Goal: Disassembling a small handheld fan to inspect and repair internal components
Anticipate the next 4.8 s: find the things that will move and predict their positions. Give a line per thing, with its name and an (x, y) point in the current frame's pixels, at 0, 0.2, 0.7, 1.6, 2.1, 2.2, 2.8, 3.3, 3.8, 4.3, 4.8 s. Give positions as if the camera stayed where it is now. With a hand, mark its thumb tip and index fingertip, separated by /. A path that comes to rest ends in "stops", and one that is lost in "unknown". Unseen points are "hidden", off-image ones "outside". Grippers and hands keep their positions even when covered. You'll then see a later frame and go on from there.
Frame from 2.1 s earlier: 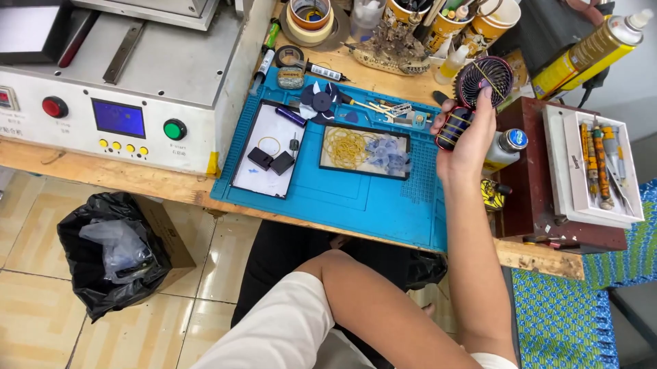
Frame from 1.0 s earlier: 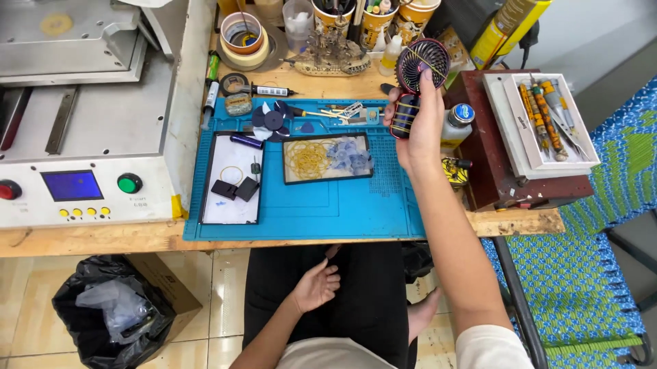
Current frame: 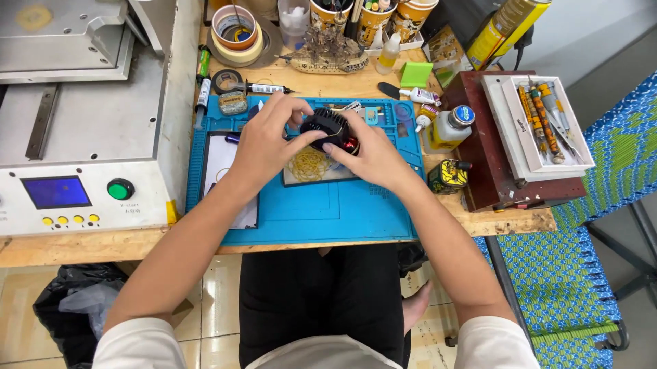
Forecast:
small black and red handheld fan: (333, 131) (332, 129) (333, 128) (331, 135) (325, 151) (324, 149) (341, 125) (390, 96) (378, 102) (367, 108) (368, 104)
yellow rubber band: (337, 131) (336, 131) (331, 134) (315, 132) (306, 114) (303, 112) (301, 125) (316, 161) hidden hidden hidden
yellow rubber band: hidden hidden hidden hidden hidden hidden hidden (391, 142) (386, 147) (379, 149) (375, 147)
yellow rubber band: hidden hidden hidden hidden hidden hidden hidden (391, 130) (384, 137) (377, 140) (374, 138)
left hand: (322, 130)/(312, 115) (320, 129)/(306, 129) (328, 140)/(319, 138) (319, 133)/(312, 121) (306, 117)/(305, 117) (298, 110)/(299, 113) (297, 117)/(294, 115) (312, 161)/(314, 156) (313, 153)/(314, 150) (308, 147)/(309, 139) (305, 136)/(306, 130)
right hand: (325, 146)/(330, 120) (325, 144)/(330, 120) (331, 139)/(332, 115) (330, 151)/(327, 115) (328, 164)/(319, 131) (328, 164)/(317, 130) (331, 151)/(330, 115) (403, 80)/(375, 92) (407, 82)/(360, 98) (398, 86)/(354, 104) (392, 83)/(358, 95)

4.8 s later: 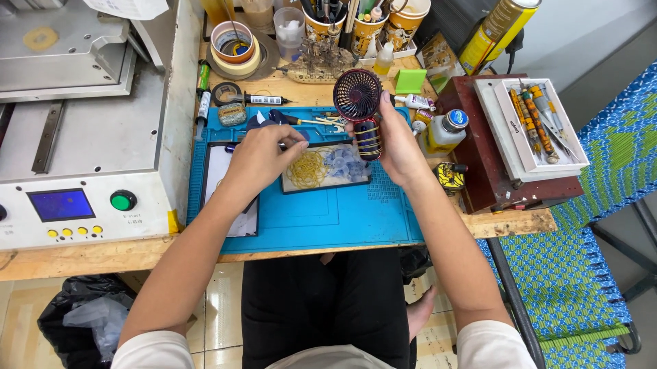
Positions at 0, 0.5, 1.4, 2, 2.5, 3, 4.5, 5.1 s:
small black and red handheld fan: (361, 112) (366, 102) (346, 118) (342, 172) (341, 164) (345, 165) (348, 171) (351, 173)
yellow rubber band: (370, 153) (362, 145) (304, 129) (327, 138) (330, 134) (330, 136) (334, 142) (335, 142)
yellow rubber band: (369, 145) (363, 136) (314, 128) (330, 145) (333, 141) (333, 143) hidden hidden
left hand: (301, 145)/(302, 139) (296, 129)/(297, 122) (314, 146)/(309, 111) (320, 147)/(314, 114) (313, 136)/(312, 129) (311, 137)/(316, 134) (318, 149)/(323, 141) (320, 149)/(327, 145)
right hand: (384, 90)/(351, 103) (391, 90)/(358, 91) (407, 113)/(340, 90) (326, 151)/(315, 146) (330, 147)/(316, 129) (331, 146)/(316, 130) (329, 151)/(316, 149) (331, 149)/(320, 152)

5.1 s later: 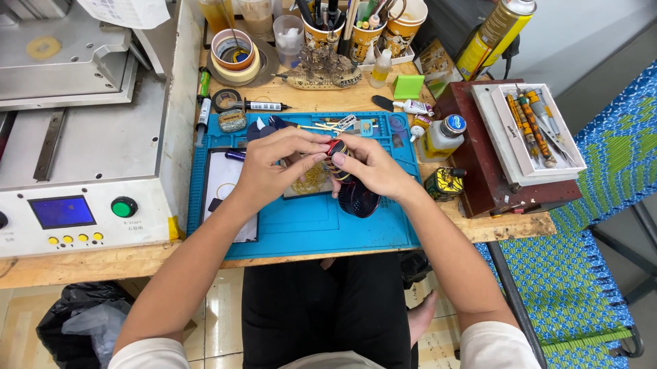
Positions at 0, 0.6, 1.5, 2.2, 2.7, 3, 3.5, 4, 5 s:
left hand: (321, 156)/(327, 152) (324, 168)/(329, 142) (321, 154)/(337, 138) (321, 152)/(338, 140) (320, 152)/(336, 143) (323, 156)/(336, 145) (322, 154)/(335, 145) (320, 154)/(334, 148) (325, 171)/(330, 138)

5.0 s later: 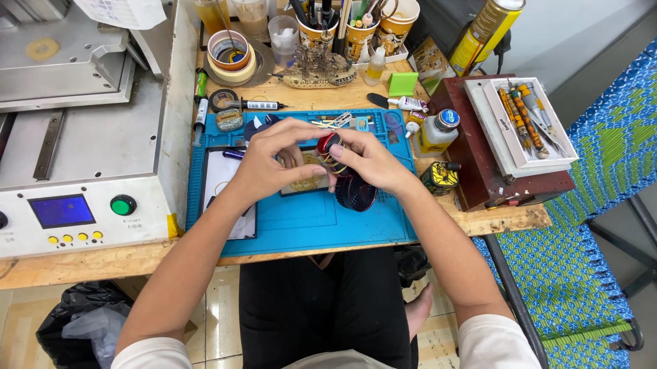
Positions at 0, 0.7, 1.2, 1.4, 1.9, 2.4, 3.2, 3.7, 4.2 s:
left hand: (321, 165)/(326, 132) (321, 166)/(325, 132) (318, 154)/(324, 133) (315, 150)/(324, 133) (316, 150)/(324, 135) (316, 150)/(322, 133) (316, 150)/(322, 138) (313, 146)/(319, 141) (313, 144)/(321, 136)
right hand: (327, 150)/(313, 152) (327, 148)/(318, 158) (327, 148)/(318, 158) (326, 148)/(318, 159) stops

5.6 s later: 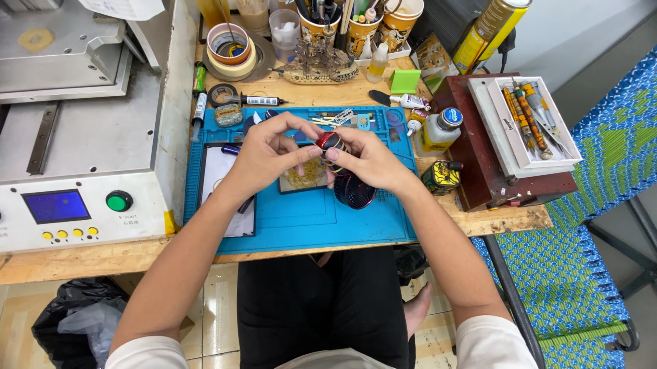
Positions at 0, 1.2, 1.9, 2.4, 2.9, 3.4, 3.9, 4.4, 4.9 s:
small black and red handheld fan: (345, 171) (344, 174) (359, 147) (339, 156) (331, 137) (328, 137) (326, 139) stops
yellow rubber band: (330, 141) (293, 118) (311, 164) hidden hidden hidden hidden hidden hidden
yellow rubber band: hidden hidden (355, 128) (325, 130) (321, 111) (318, 111) stops
left hand: (318, 151)/(318, 134) (294, 115)/(289, 119) (308, 162)/(305, 160) (296, 141)/(291, 142) (321, 121)/(311, 89) (304, 116)/(304, 112) stops
right hand: (325, 151)/(317, 153) (324, 156)/(317, 162) (356, 107)/(339, 110) (320, 135)/(311, 118) (313, 126)/(308, 105) (311, 127)/(306, 106) stops

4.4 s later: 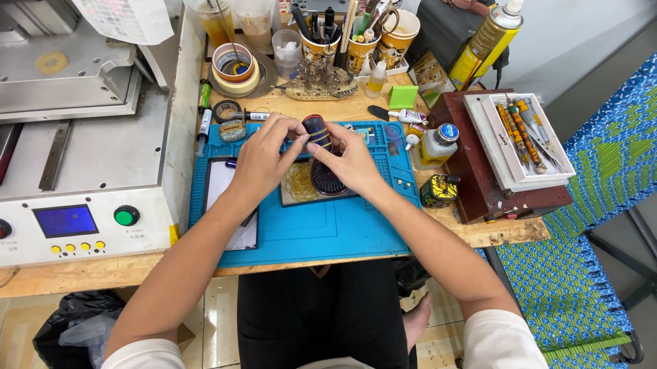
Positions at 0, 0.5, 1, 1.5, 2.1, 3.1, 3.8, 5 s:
yellow rubber band: (316, 132) (316, 133) (314, 133) (311, 134) (307, 139) (305, 145) (303, 148) (312, 135)
left hand: (303, 136)/(301, 134) (305, 135)/(303, 130) (303, 134)/(299, 134) (296, 129)/(295, 130) (289, 124)/(287, 126) (302, 130)/(302, 125) (299, 127)/(300, 125) (305, 133)/(306, 111)
right hand: (309, 145)/(308, 123) (308, 146)/(306, 124) (306, 147)/(304, 124) (305, 150)/(301, 126) (302, 156)/(298, 135) (300, 164)/(297, 135) (300, 162)/(293, 135) (305, 151)/(300, 131)

